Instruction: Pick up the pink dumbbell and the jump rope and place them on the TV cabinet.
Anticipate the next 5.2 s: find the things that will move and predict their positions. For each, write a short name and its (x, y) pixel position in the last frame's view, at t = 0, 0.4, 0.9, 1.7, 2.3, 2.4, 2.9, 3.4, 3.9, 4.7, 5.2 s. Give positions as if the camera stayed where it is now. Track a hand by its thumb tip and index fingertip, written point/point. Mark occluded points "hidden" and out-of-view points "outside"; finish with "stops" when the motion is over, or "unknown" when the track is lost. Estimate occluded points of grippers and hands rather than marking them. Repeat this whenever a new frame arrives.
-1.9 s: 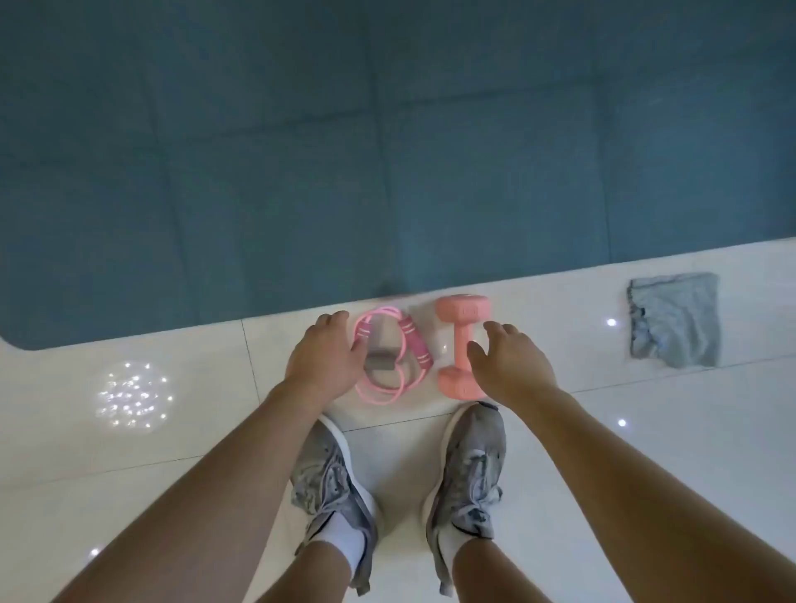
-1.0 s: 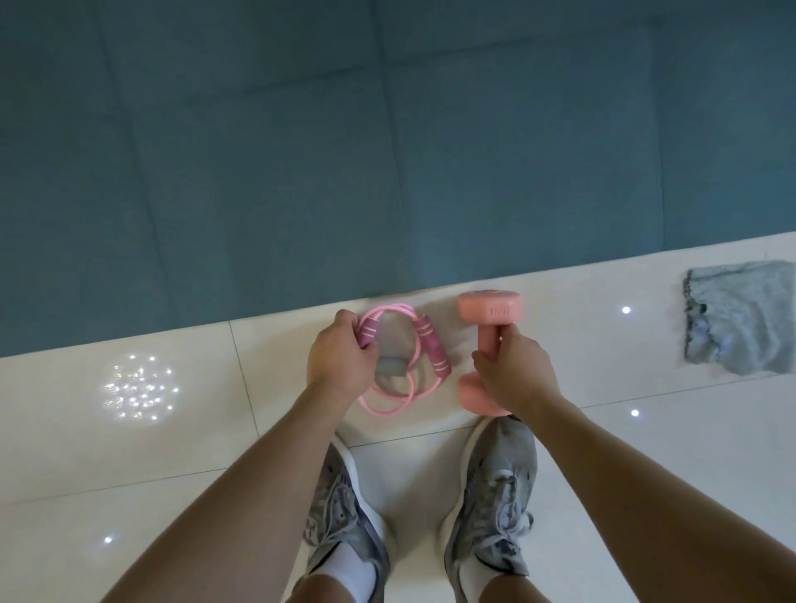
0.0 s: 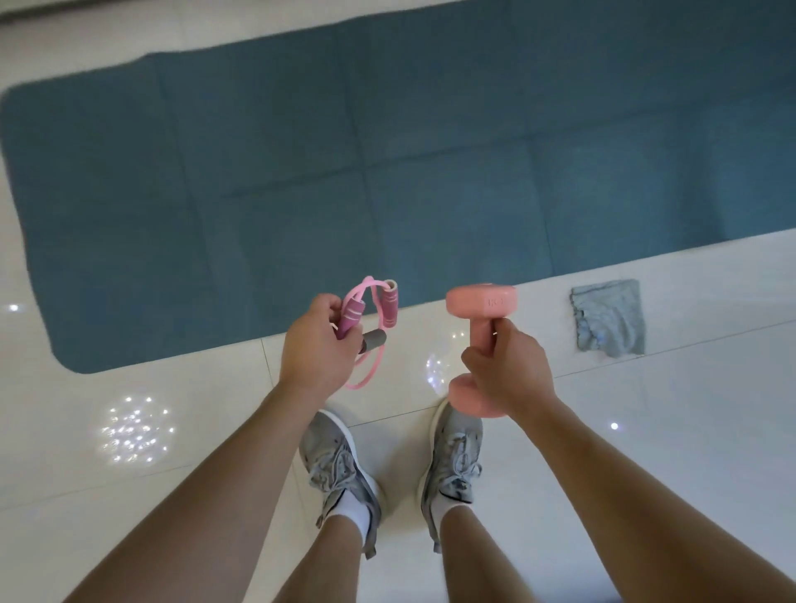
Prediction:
pink dumbbell: (481, 348) (558, 368) outside hidden hidden hidden hidden hidden hidden hidden hidden
pink jump rope: (367, 328) (387, 320) outside hidden hidden hidden hidden hidden hidden hidden hidden
left hand: (356, 321)/(348, 313) (369, 315)/(354, 293) outside unknown
right hand: (476, 354)/(487, 347) (552, 376)/(564, 367) outside unknown

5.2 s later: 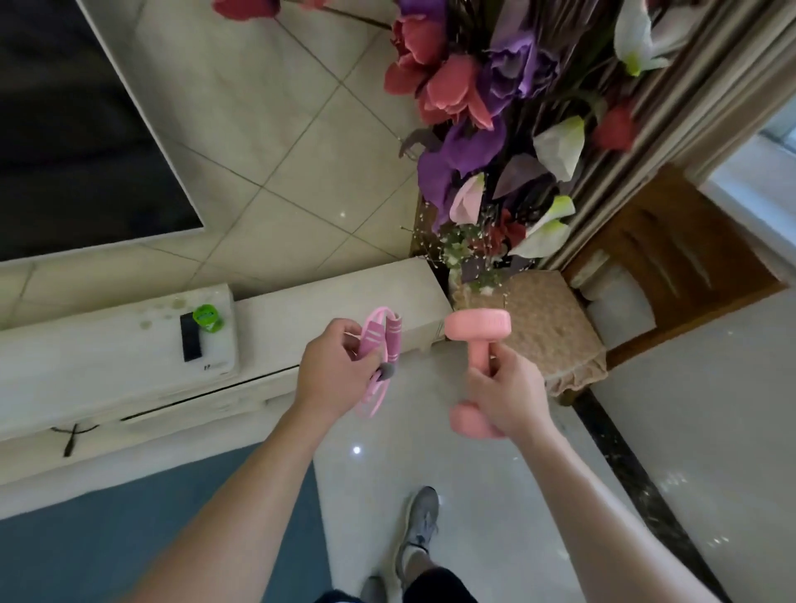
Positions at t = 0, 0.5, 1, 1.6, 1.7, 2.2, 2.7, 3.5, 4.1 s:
pink dumbbell: (479, 370) (444, 286) (420, 271) (418, 287) stops
pink jump rope: (379, 354) (373, 277) (364, 262) (387, 285) (390, 287) stops
left hand: (378, 351)/(366, 339) (370, 274)/(361, 264) (361, 261)/(358, 252) (380, 281)/(379, 278) (382, 283)/(381, 281) (384, 285)/(384, 285) (385, 293)/(378, 290) (389, 289)/(381, 295) (383, 286)/(368, 280)
right hand: (476, 372)/(482, 374) (441, 284)/(444, 283) (416, 271)/(422, 272) (415, 286)/(418, 286) (415, 287)/(418, 288) (414, 288)/(416, 289) (414, 288)/(414, 288) (415, 287)/(416, 287) (414, 282)/(418, 276)

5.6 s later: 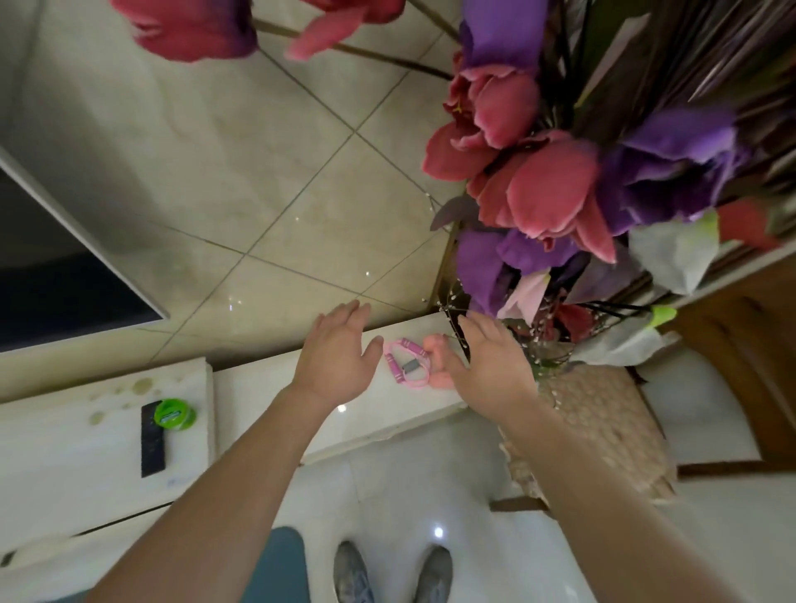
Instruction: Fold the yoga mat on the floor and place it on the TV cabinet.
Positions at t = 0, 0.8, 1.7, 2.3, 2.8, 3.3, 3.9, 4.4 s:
left hand: (376, 336)/(363, 304) (372, 508)/(349, 452) outside unknown
right hand: (446, 344)/(462, 325) (517, 492)/(504, 450) outside outside unknown

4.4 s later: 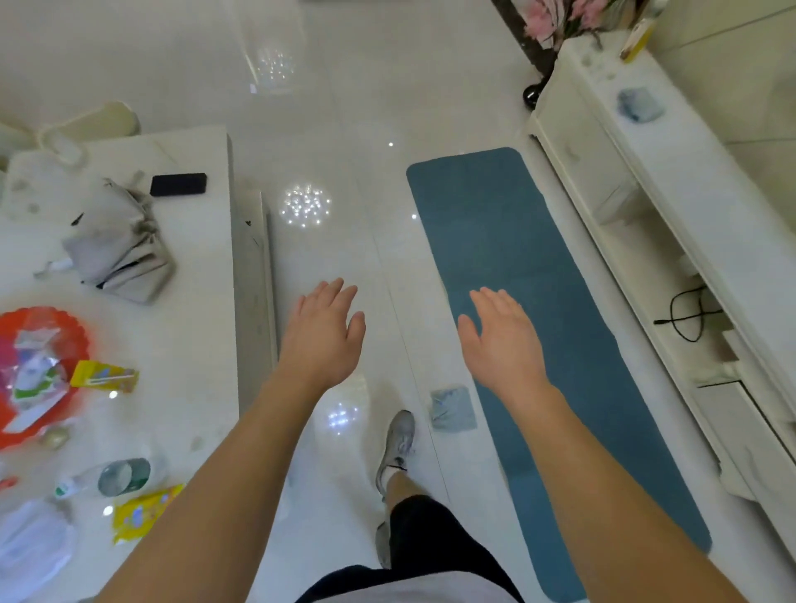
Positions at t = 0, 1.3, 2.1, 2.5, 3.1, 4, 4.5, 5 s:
blue and green yoga mat: (541, 342) (541, 342) (541, 342) (541, 342) (541, 342) (541, 342) (541, 342) (521, 301)
left hand: (356, 311)/(348, 286) (412, 59)/(419, 57) (515, 67)/(524, 66) (512, 155)/(522, 155) (488, 252)/(497, 249) (448, 282)/(467, 274) (442, 282)/(461, 275) (447, 275)/(459, 272)
right hand: (467, 316)/(478, 293) (476, 108)/(495, 111) (550, 115)/(568, 125) (535, 197)/(548, 207) (500, 282)/(511, 286) (457, 298)/(479, 300) (452, 304)/(475, 304) (453, 305)/(473, 303)

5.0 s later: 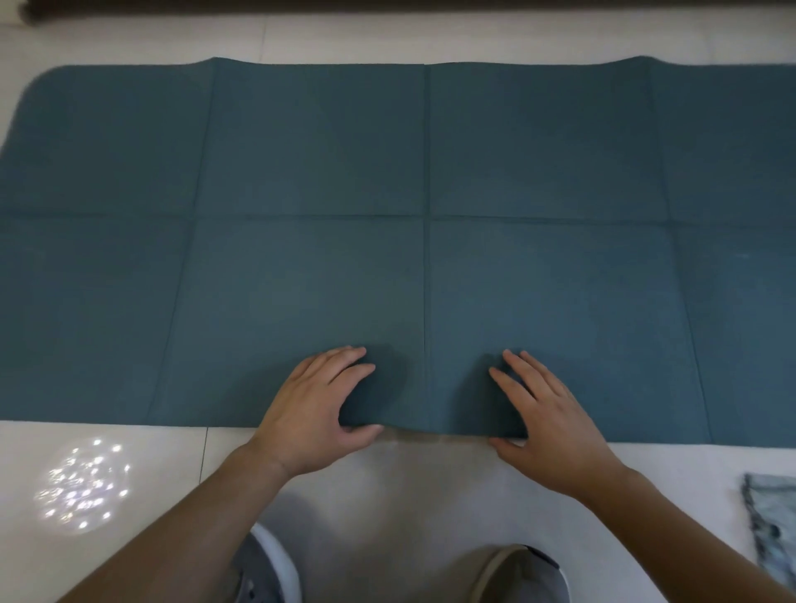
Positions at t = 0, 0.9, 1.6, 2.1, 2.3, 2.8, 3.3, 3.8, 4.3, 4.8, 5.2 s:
blue and green yoga mat: (498, 221) (516, 215) (521, 170) (514, 118) (506, 113) (491, 113) (477, 161) (540, 171) stops
left hand: (382, 426)/(371, 366) (377, 317)/(355, 319) (380, 121)/(355, 133) outside outside outside outside (415, 92)/(402, 53) (414, 112)/(401, 78) (398, 82)/(383, 43) outside
right hand: (486, 431)/(491, 362) (535, 339)/(532, 340) (566, 146)/(571, 144) outside outside outside outside (458, 90)/(465, 60) (459, 106)/(466, 81) (462, 71)/(474, 49) outside

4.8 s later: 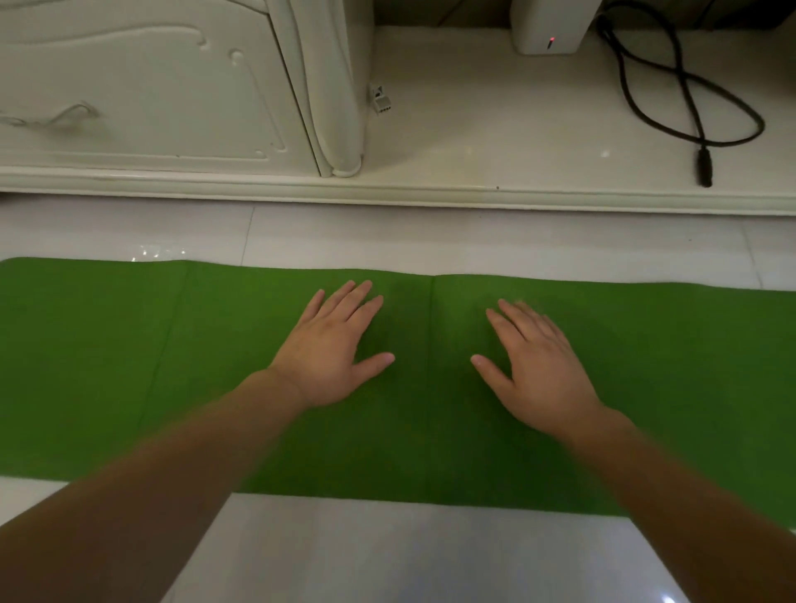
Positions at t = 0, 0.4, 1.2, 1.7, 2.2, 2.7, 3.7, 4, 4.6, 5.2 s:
left hand: (395, 352)/(380, 287) (363, 322)/(349, 215) unknown
right hand: (475, 350)/(489, 303) (485, 324)/(512, 257) unknown

